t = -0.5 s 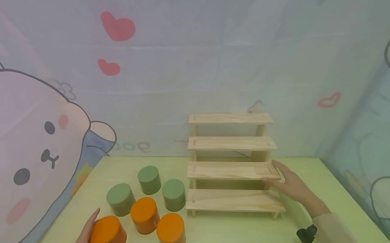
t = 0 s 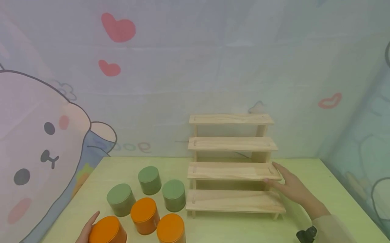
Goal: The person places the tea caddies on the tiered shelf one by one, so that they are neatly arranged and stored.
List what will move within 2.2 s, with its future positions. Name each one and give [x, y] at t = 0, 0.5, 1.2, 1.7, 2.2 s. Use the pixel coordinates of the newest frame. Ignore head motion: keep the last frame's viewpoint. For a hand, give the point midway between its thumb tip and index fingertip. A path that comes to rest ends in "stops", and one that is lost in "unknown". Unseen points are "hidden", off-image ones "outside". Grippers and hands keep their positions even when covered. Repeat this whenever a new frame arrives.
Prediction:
orange tea caddy: [108, 232] [108, 232] [107, 230] [96, 221] [107, 194]
left hand: [108, 223] [111, 224] [112, 222] [101, 209] [112, 183]

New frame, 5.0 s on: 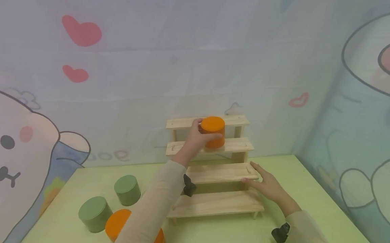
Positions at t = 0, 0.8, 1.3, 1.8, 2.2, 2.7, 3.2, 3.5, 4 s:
orange tea caddy: [213, 132] [223, 136] [225, 136] stops
left hand: [212, 127] [221, 129] [223, 129] [222, 128] [217, 127] [204, 125] [183, 136] [171, 147] [157, 182]

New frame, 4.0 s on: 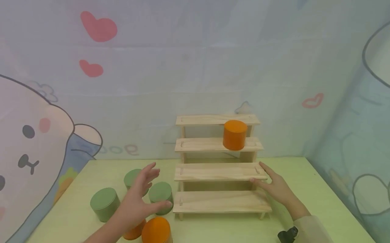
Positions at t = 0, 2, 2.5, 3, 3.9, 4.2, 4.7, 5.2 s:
orange tea caddy: [157, 232] hidden hidden [159, 229] [167, 180] [174, 163] [184, 144] [194, 135]

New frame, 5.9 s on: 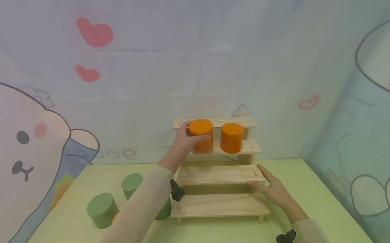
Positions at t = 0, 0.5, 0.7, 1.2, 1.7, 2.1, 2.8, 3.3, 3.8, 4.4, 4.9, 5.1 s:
orange tea caddy: [116, 218] [116, 218] [116, 218] [116, 218] [116, 218] [116, 218] [116, 218] [116, 218] [116, 218] [128, 227] stops
left hand: [201, 128] [203, 130] [204, 130] [205, 131] [201, 131] [185, 133] [142, 151] [134, 182] [126, 203] [128, 209] [130, 213] [132, 214]

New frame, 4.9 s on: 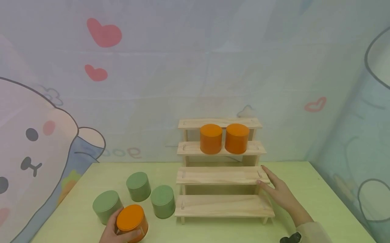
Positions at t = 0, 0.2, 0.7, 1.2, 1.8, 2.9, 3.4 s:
orange tea caddy: [132, 223] [133, 224] [134, 225] [135, 220] [144, 202] [190, 178] [207, 173]
left hand: [134, 211] [136, 212] [138, 212] [136, 206] [145, 189] [189, 169] [205, 164]

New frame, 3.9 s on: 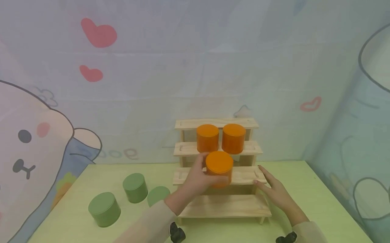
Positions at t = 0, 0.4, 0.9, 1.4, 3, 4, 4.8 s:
orange tea caddy: [219, 169] [228, 167] [234, 166] [237, 167] stops
left hand: [217, 162] [225, 159] [232, 158] [234, 158] [221, 162] [171, 168] [160, 183]

